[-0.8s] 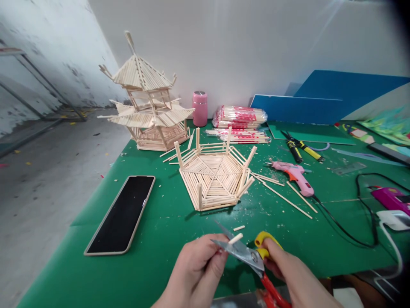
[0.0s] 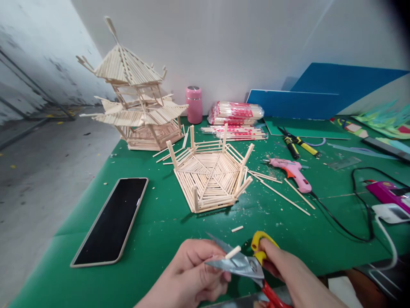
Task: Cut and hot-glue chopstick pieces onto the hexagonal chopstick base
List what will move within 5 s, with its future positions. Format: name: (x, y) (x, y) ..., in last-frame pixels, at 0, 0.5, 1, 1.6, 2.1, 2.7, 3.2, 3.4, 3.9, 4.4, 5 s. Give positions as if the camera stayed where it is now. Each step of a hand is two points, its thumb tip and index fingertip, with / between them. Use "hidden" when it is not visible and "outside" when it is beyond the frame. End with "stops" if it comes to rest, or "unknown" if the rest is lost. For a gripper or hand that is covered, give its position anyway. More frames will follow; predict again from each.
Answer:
red and yellow handled scissors: (256, 270) (254, 260) (253, 256) (256, 268) (257, 266) (259, 265) (274, 240) (286, 228) (291, 207) (272, 206) (272, 206)
short chopstick piece: (227, 256) (228, 245) (228, 240) (231, 255) (232, 253) (232, 248) (229, 255) (225, 248) (214, 235) (218, 232) (222, 242)
left hand: (221, 263)/(230, 280) (232, 255)/(237, 269) (230, 248)/(235, 262) (229, 263)/(232, 285) (226, 257)/(232, 282) (231, 255)/(237, 274) (227, 259)/(236, 273) (226, 255)/(236, 261) (213, 243)/(221, 239) (215, 237)/(217, 243) (221, 247)/(212, 258)
right hand: (260, 279)/(252, 260) (260, 296)/(253, 247) (259, 287)/(254, 257) (267, 301)/(254, 271) (267, 300)/(255, 266) (265, 301)/(252, 266) (267, 278)/(260, 261) (281, 252)/(272, 234) (294, 221)/(297, 204) (245, 165)/(239, 163) (215, 171)/(217, 166)

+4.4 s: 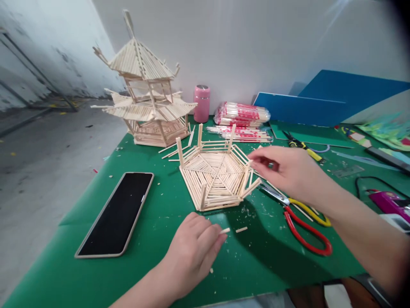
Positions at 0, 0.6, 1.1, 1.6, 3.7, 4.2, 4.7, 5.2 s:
short chopstick piece: (225, 231) (228, 241) (227, 239) (223, 230) (207, 222) (209, 222) (227, 225) (234, 234)
small chopstick offcut: hidden hidden (222, 160) (265, 209) (260, 208) stops
left hand: (222, 235)/(223, 242) (226, 246)/(217, 257) (226, 242)/(217, 254) (222, 234)/(216, 248) (204, 230)/(208, 237) (205, 231)/(209, 237) (225, 233)/(231, 248) (243, 240)/(241, 261)
right hand: (255, 165)/(248, 164) (221, 171)/(222, 166) (220, 163)/(220, 159) (270, 205)/(266, 209) unknown

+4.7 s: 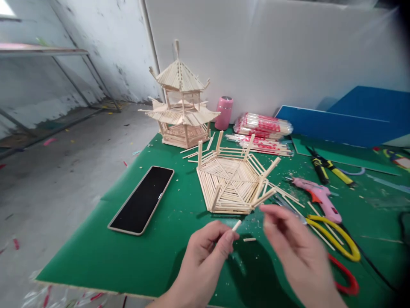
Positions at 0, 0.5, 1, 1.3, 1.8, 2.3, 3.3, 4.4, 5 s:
pink hot glue gun: (319, 194) (319, 194) (319, 194) (320, 192) (388, 179) (339, 239) (307, 244) (309, 247) (312, 252)
short chopstick piece: (236, 226) (243, 235) (244, 237) (236, 221) (231, 218) (232, 221) stops
left hand: (234, 232)/(238, 249) (251, 242)/(246, 263) (249, 238)/(244, 251) (240, 221)/(236, 229) (235, 219)/(232, 225) stops
right hand: (263, 248)/(258, 234) (245, 229)/(246, 241) (263, 221)/(259, 217) (322, 204)/(328, 199) (384, 193)/(381, 199) (319, 265)/(308, 245) (296, 272)/(286, 250) (297, 275)/(290, 258) (299, 281)/(292, 266)

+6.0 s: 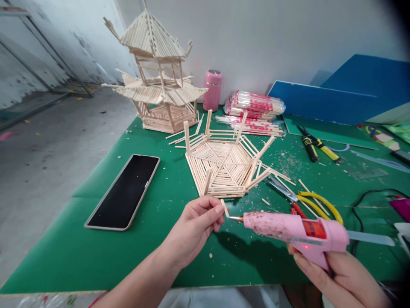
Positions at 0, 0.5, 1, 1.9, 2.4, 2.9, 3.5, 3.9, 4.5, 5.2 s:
pink hot glue gun: (308, 234) (359, 187) (323, 180) (329, 183) stops
hexagonal chopstick base: (223, 164) (223, 164) (223, 164) (223, 167) (216, 162) (216, 160) (213, 160) stops
short chopstick piece: (225, 208) (226, 209) (225, 219) (202, 218) (185, 187) (183, 166) (182, 164) stops
left hand: (228, 208)/(224, 214) (229, 209)/(225, 215) (227, 216)/(224, 229) (201, 220)/(202, 232) (183, 187)/(188, 195) (183, 167)/(186, 175) stops
right hand: (293, 258)/(287, 244) (344, 205)/(340, 201) (330, 181)/(330, 183) (243, 193)/(241, 189) (228, 180)/(229, 176) (224, 176)/(226, 172) stops

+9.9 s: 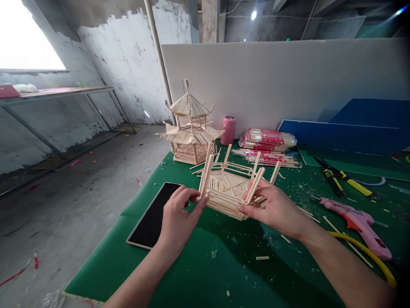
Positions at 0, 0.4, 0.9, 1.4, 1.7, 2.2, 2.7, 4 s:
left hand: (206, 198)/(203, 200) (213, 198)/(210, 191) (215, 198)/(212, 193) (216, 198)/(212, 193) unknown
right hand: (241, 210)/(243, 208) (246, 210)/(240, 201) (249, 209)/(241, 199) (249, 208)/(245, 202) (250, 208)/(245, 203) (250, 208)/(243, 200) (251, 209)/(250, 206) (251, 210)/(249, 207)

